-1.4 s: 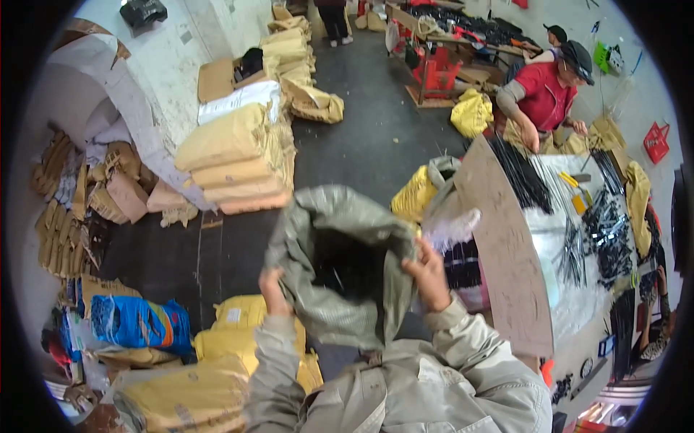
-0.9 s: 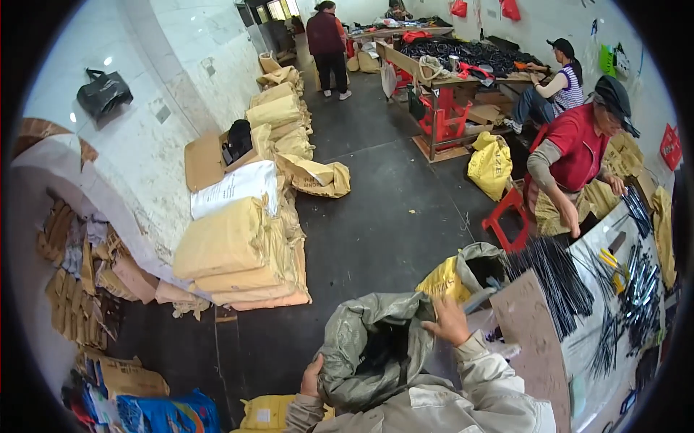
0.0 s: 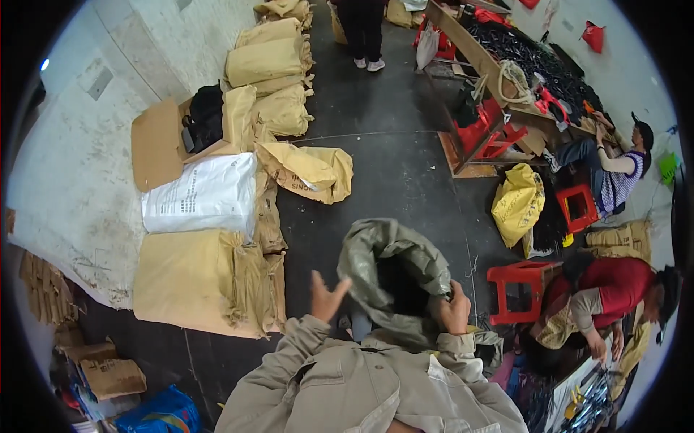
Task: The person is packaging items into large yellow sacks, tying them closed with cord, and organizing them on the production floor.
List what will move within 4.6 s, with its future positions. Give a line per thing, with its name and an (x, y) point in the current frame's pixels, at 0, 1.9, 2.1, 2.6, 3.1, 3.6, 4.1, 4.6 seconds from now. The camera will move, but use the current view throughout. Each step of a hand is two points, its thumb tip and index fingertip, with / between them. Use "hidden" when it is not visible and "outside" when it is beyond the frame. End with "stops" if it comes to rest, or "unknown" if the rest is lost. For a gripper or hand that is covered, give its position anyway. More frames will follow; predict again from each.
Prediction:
woven sack with grey-green rolled rim: (396, 279) (418, 150) (413, 148) (368, 126) (311, 49) (314, 39) (333, 28) (348, 2)
loose tan paper sack: (309, 171) (268, 31) (246, 11) (222, 81) (231, 73) (231, 73) (231, 73) hidden
left hand: (349, 282)/(318, 270) outside outside (174, 102)/(170, 105) (258, 83)/(250, 89) (299, 59)/(291, 65) (321, 52)/(315, 55) (328, 6)/(328, 8)
right hand: (442, 298)/(448, 280) (439, 164)/(450, 164) (433, 159)/(445, 158) (393, 134)/(402, 129) (329, 48)/(336, 46) (329, 18)/(330, 14) (340, 4)/(342, 1) outside

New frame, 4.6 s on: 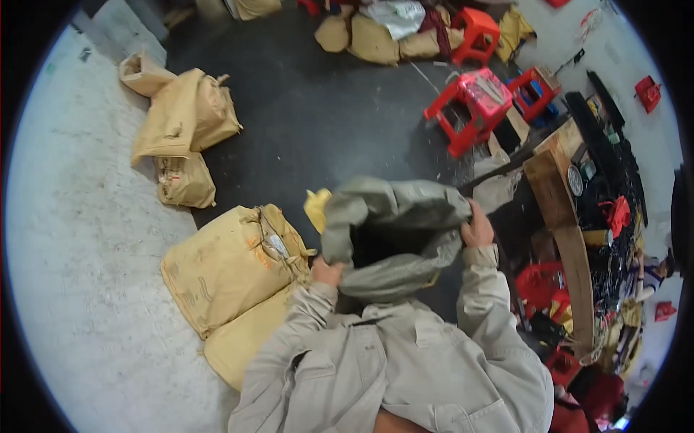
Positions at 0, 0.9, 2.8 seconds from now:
woven sack with grey-green rolled rim: (393, 238) (255, 92) (184, 2)
left hand: (342, 265)/(335, 253) (248, 123)/(249, 131) (172, 4)/(172, 4)
right hand: (465, 224)/(470, 200) (272, 61)/(267, 57) (195, 5)/(194, 5)

